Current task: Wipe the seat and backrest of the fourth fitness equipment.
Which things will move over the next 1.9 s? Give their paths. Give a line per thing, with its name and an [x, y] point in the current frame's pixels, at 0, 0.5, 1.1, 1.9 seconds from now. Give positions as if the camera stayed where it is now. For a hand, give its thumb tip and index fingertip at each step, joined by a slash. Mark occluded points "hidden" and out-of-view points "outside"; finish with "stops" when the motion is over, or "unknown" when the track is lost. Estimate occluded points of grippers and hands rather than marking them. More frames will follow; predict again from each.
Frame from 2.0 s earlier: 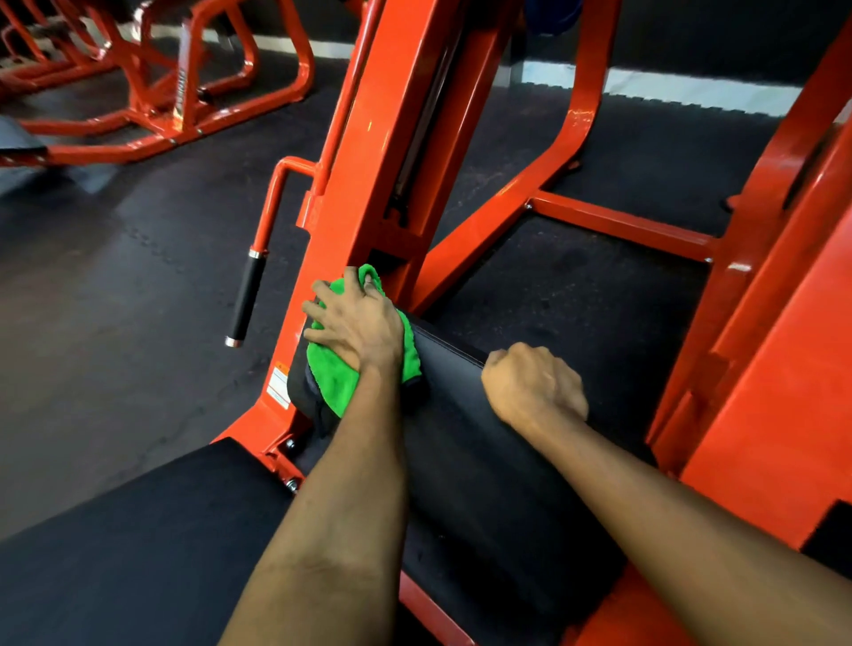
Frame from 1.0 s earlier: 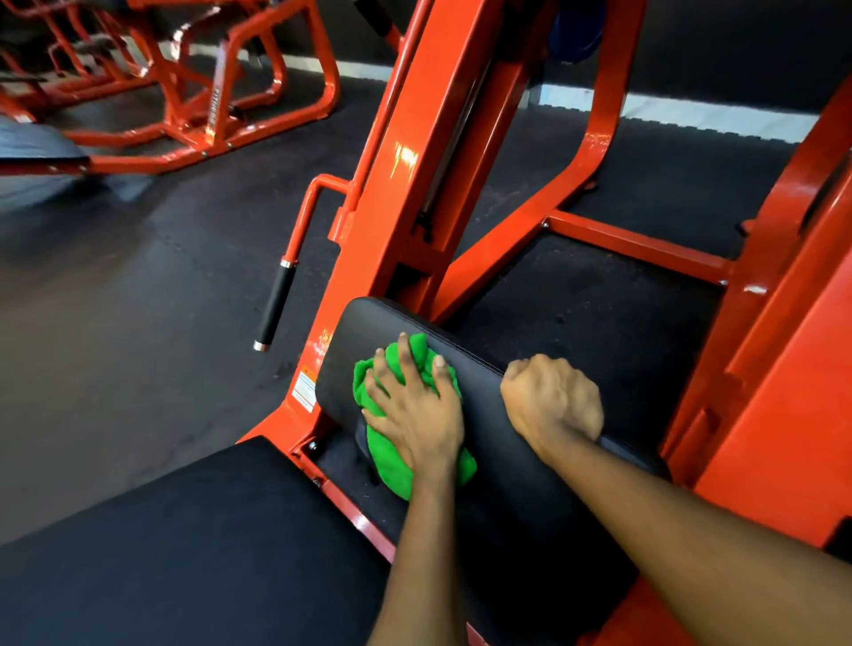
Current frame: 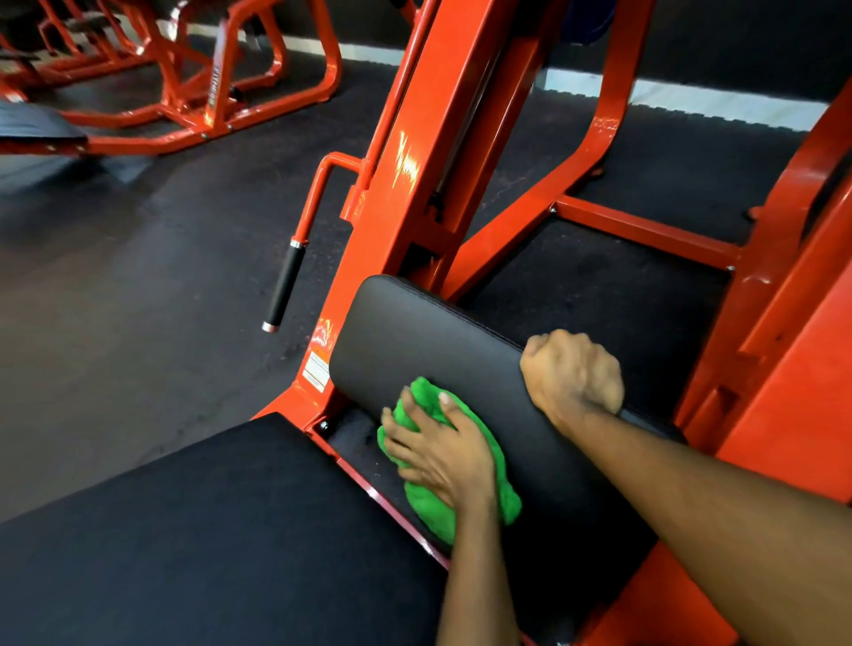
green microfiber cloth: [447, 461] [363, 386] [440, 454] [510, 516]
left hand: [451, 396]/[419, 390] [368, 340]/[331, 350] [433, 378]/[397, 377] [519, 464]/[481, 441]
right hand: [549, 328]/[554, 362] [548, 331]/[551, 372] [548, 330]/[551, 367] [574, 353]/[586, 368]

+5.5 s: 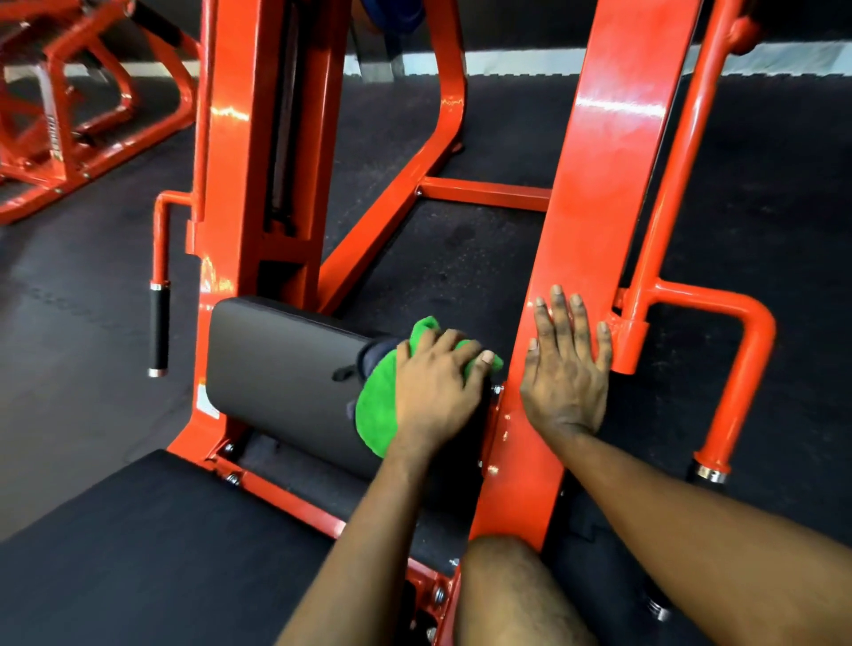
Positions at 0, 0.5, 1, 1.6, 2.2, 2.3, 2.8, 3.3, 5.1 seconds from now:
green microfiber cloth: [406, 389] [277, 342] [284, 327] [232, 327] [224, 375] [227, 392] [228, 396] [229, 401] [262, 425]
left hand: [478, 355]/[469, 357] [309, 294]/[305, 300] [379, 307]/[370, 314] [255, 284]/[250, 281] [199, 324]/[209, 333] [193, 343]/[203, 353] unknown

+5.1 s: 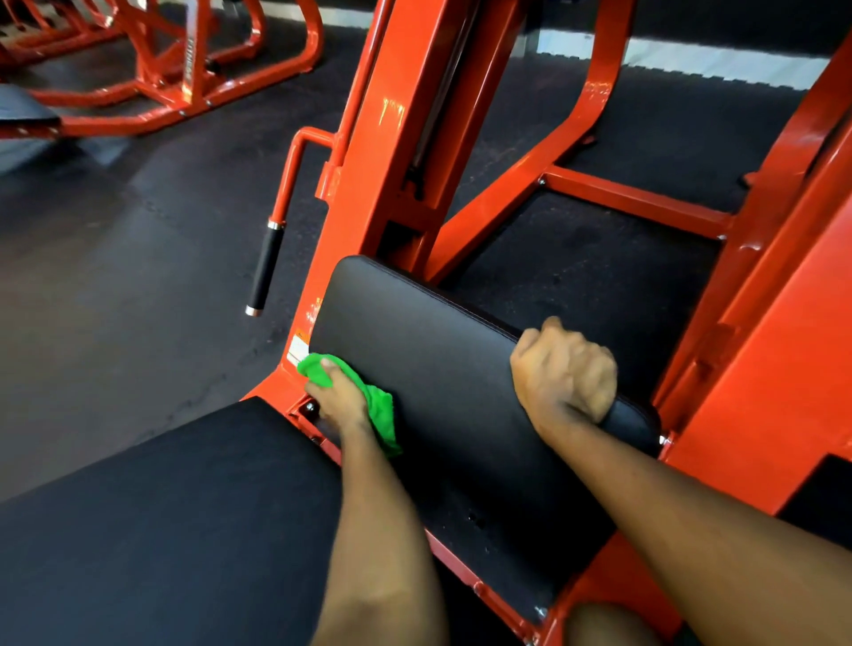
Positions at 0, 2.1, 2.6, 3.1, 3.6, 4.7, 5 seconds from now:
green microfiber cloth: [359, 397] hidden hidden [578, 508] [542, 531] outside outside

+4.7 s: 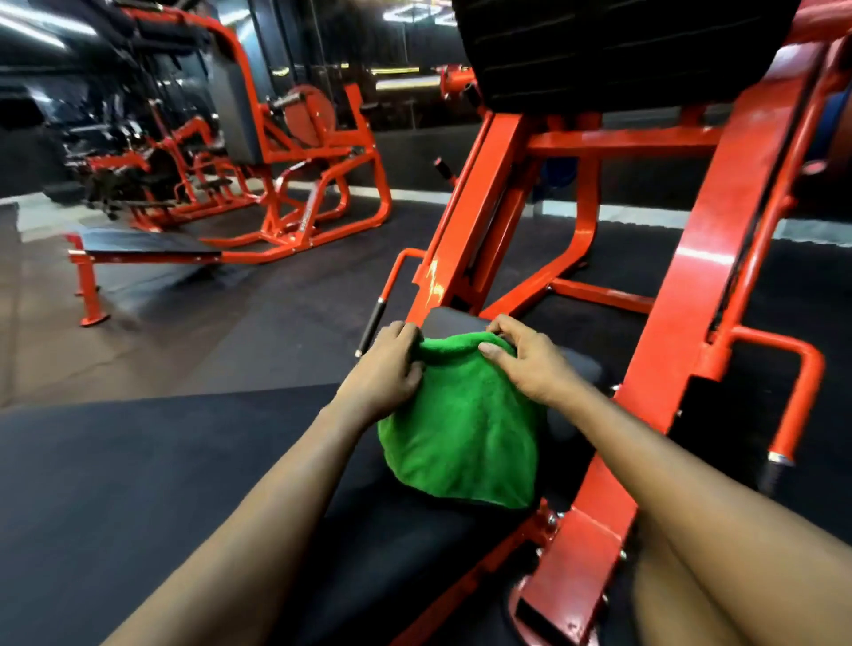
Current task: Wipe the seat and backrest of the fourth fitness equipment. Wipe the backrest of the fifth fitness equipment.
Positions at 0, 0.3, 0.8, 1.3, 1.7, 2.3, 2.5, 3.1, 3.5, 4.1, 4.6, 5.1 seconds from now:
green microfiber cloth: [461, 420] [466, 425] [460, 416] [444, 320] outside hidden hidden hidden hidden hidden hidden outside
left hand: [415, 365]/[419, 349] [404, 380]/[402, 366] [403, 392]/[404, 377] [374, 303]/[390, 279] outside unknown
right hand: [482, 350]/[490, 349] [463, 389]/[474, 371] [479, 394]/[492, 386] [506, 349]/[520, 329] outside unknown

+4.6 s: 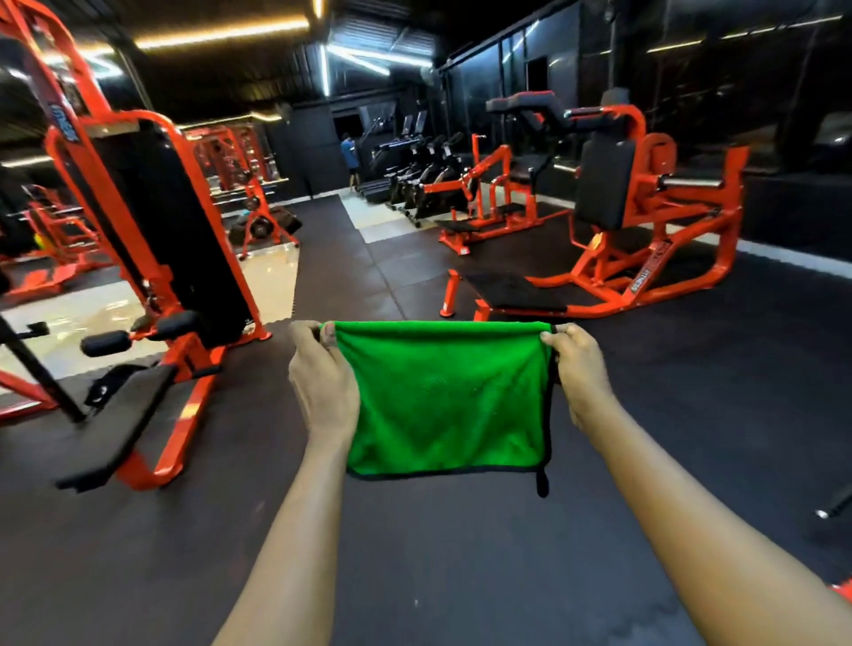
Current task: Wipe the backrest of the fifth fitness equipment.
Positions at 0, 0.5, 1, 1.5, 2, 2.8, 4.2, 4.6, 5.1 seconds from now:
green microfiber cloth: [447, 397] [479, 277] [491, 259] [529, 223] [554, 203] [582, 185] [584, 216] [558, 202] [562, 173]
left hand: [326, 323]/[324, 333] [422, 247]/[418, 254] [487, 216]/[490, 214] [512, 221]/[517, 213] [542, 193]/[544, 188] [578, 173]/[579, 173] [585, 200]/[585, 199] [559, 186]/[559, 185] [555, 162]/[554, 162]
right hand: [541, 332]/[539, 338] [525, 250]/[531, 257] [497, 235]/[500, 230] [534, 206]/[533, 201] [574, 199]/[574, 191] [595, 180]/[595, 177] [592, 209]/[593, 210] [558, 199]/[561, 195] [558, 174]/[562, 169]

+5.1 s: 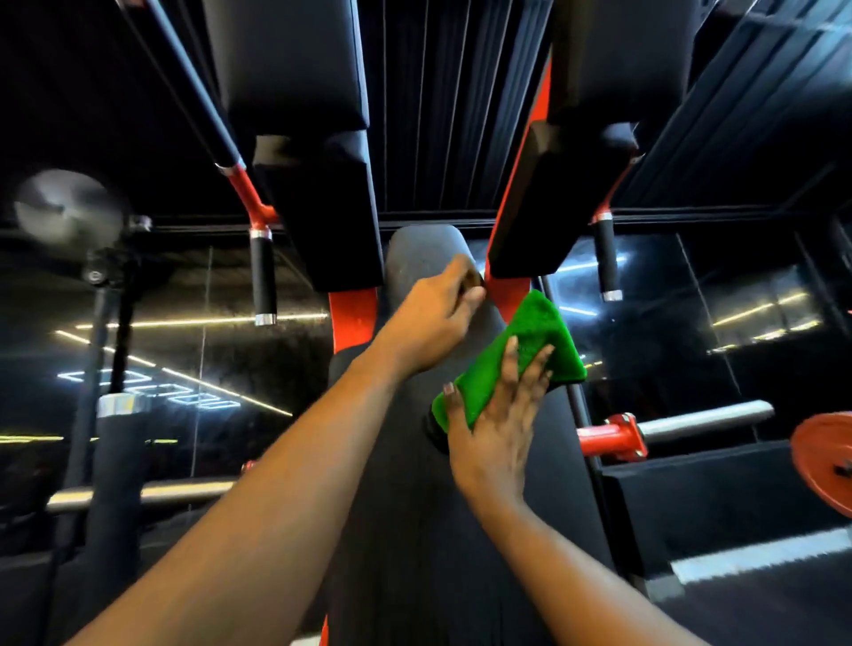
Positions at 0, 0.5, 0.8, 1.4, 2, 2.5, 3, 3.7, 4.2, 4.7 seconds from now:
green microfiber cloth: [513, 366] [420, 355] [416, 359] [435, 267] [459, 352] [450, 301] [418, 286] [401, 309] [416, 276] [454, 307]
left hand: [480, 297]/[471, 298] [370, 353]/[363, 342] [366, 346]/[366, 353] [366, 347]/[364, 352] [369, 343]/[364, 352] [367, 347]/[364, 351] [364, 347]/[364, 354] [358, 353]/[365, 347] stops
right hand: [448, 386]/[516, 339] [399, 346]/[412, 316] [386, 359]/[408, 321] [414, 260]/[415, 240] [445, 349]/[444, 321] [433, 290]/[433, 269] [399, 281]/[388, 264] [398, 300]/[391, 281] [413, 273]/[407, 252] [450, 299]/[452, 272]

